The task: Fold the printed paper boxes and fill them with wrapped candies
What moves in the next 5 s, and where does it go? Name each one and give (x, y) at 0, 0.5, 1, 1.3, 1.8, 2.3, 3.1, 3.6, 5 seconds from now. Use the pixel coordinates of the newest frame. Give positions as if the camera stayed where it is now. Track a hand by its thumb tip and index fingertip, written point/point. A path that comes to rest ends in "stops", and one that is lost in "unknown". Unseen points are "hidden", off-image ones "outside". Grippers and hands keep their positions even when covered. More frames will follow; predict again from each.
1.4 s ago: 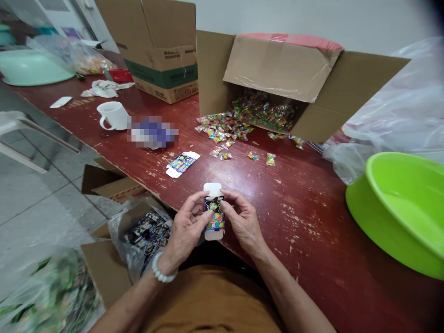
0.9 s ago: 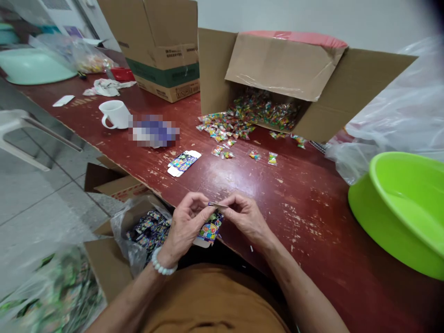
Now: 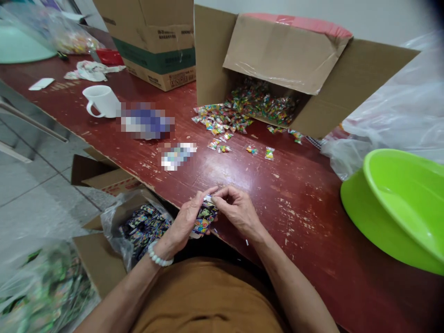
colorful printed paper box: (205, 217) (207, 227) (173, 264) (188, 220) (201, 219) (198, 221) (195, 225) (183, 216) hidden
small wrapped candy: (269, 153) (269, 153) (268, 158) (230, 179) (206, 201) hidden hidden hidden hidden
left hand: (205, 192)/(216, 188) (213, 210)/(216, 203) (170, 267)/(179, 249) (195, 221)/(197, 214) (210, 226)/(212, 209) (202, 200)/(210, 201) (195, 194)/(214, 193) (183, 194)/(194, 186) (181, 163)/(171, 155)
right hand: (212, 198)/(215, 204) (238, 175)/(235, 175) (263, 152)/(266, 151) (236, 170)/(238, 173) (210, 195)/(212, 197) (205, 205)/(206, 197) (199, 207)/(201, 211) (181, 244)/(186, 195) (200, 220)/(197, 203)

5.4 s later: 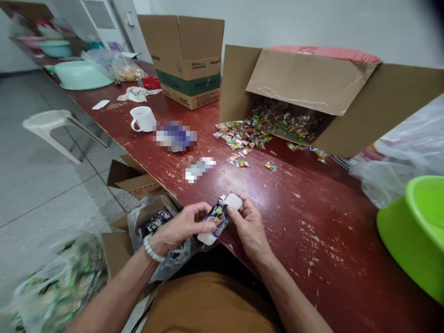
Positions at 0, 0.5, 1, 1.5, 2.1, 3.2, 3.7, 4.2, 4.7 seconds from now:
colorful printed paper box: (218, 220) (220, 232) (228, 220) (229, 234) (219, 229) (215, 226) (213, 238) (185, 254) (208, 229)
small wrapped candy: (242, 164) (242, 164) (242, 164) (242, 164) (242, 164) (242, 164) (241, 161) (237, 178) (213, 221)
left hand: (216, 223)/(213, 217) (225, 247)/(232, 248) (232, 223)/(227, 211) (226, 221)/(224, 216) (220, 205)/(231, 213) (217, 203)/(228, 203) (214, 229)/(219, 225) (188, 261)/(194, 250) (209, 238)/(216, 223)
right hand: (227, 206)/(230, 194) (223, 224)/(228, 195) (235, 210)/(234, 203) (232, 212)/(233, 217) (229, 212)/(226, 214) (225, 211)/(224, 218) (242, 167)/(239, 165) (234, 179)/(238, 178) (219, 223)/(212, 218)

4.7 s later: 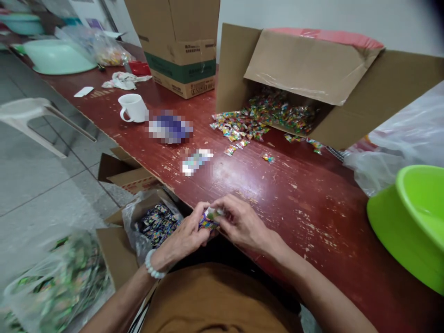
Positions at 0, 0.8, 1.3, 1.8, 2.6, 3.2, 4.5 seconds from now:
colorful printed paper box: (197, 161) (197, 161) (197, 161) (197, 161) (197, 161) (197, 161) (216, 186)
left hand: (208, 232)/(215, 216) (205, 208)/(218, 211) (211, 208)/(220, 205) (201, 196)/(223, 199) unknown
right hand: (218, 216)/(211, 211) (218, 204)/(219, 198) (212, 212)/(211, 206) (210, 214)/(210, 217) (223, 212)/(224, 199) (225, 208)/(225, 203) (230, 187)/(233, 191)

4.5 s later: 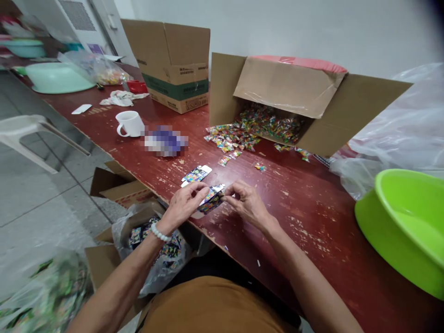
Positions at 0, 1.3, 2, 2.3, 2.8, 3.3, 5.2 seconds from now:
colorful printed paper box: (210, 196) (221, 223) (227, 230) (227, 236) (230, 235) (228, 236) (197, 234)
colorful printed paper box: (211, 203) (214, 194) stops
small wrapped candy: (260, 166) (260, 166) (260, 166) (260, 166) (260, 166) (260, 166) (227, 205)
left hand: (208, 189)/(208, 191) (237, 229)/(232, 231) (226, 222)/(222, 209) (225, 220)/(223, 214) (226, 221)/(222, 213) (224, 214)/(233, 211) (204, 240)/(206, 237)
right hand: (224, 197)/(227, 200) (227, 219)/(224, 212) (231, 214)/(231, 212) (231, 215)/(232, 217) (234, 217)/(234, 217) (232, 224)/(230, 226) (230, 197)/(228, 199)

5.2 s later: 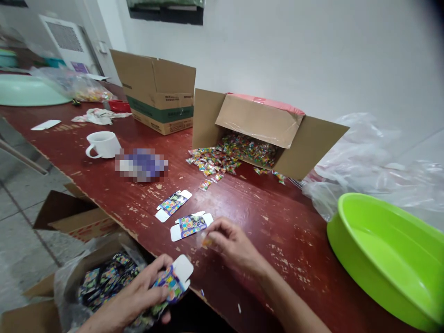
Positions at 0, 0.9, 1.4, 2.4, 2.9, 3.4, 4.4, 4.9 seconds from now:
colorful printed paper box: (165, 289) (182, 285) (180, 285) (171, 290) (161, 288) hidden hidden hidden
colorful printed paper box: (191, 225) (191, 225) (191, 225) (191, 225) (191, 225) (194, 227) (184, 287) (182, 290)
small wrapped candy: (205, 240) (187, 276) hidden hidden hidden hidden hidden hidden
left hand: (175, 291)/(179, 285) (189, 266)/(200, 257) (189, 261)/(195, 254) (181, 254)/(194, 247) (166, 260)/(173, 247) (113, 251)/(110, 241) (204, 297)/(197, 317) (202, 305)/(196, 310)
right hand: (209, 231)/(207, 232) (195, 260)/(201, 244) (189, 264)/(190, 260) (180, 283)/(179, 272) (150, 307)/(154, 267) (196, 232)/(200, 218) (197, 267)/(200, 273) (196, 278)/(196, 272)

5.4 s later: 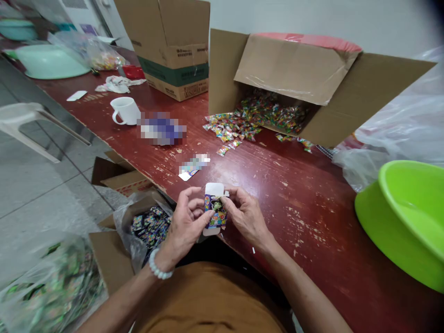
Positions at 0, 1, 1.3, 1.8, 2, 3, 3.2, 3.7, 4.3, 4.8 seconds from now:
colorful printed paper box: (214, 211) (205, 228) (203, 222) (199, 212) (197, 207) (184, 250) (168, 270) (188, 218) (191, 224) (192, 223)
small wrapped candy: (223, 151) (223, 151) (223, 151) (223, 151) (223, 151) (221, 153) (225, 162) (198, 201) hidden hidden
left hand: (217, 210)/(203, 190) (208, 202)/(218, 202) (202, 192)/(220, 195) (201, 187)/(217, 186) (202, 184)/(217, 185) (188, 241)/(194, 230) (169, 271)/(178, 263) (197, 224)/(203, 214) (198, 207)/(205, 213) (189, 198)/(210, 196)
right hand: (222, 198)/(221, 195) (214, 208)/(213, 208) (210, 202)/(211, 203) (206, 195)/(208, 201) (206, 192)/(206, 195) (221, 155)/(218, 155) (227, 157)/(224, 157) (201, 198)/(201, 197) (199, 210)/(201, 210) (196, 203)/(202, 209)

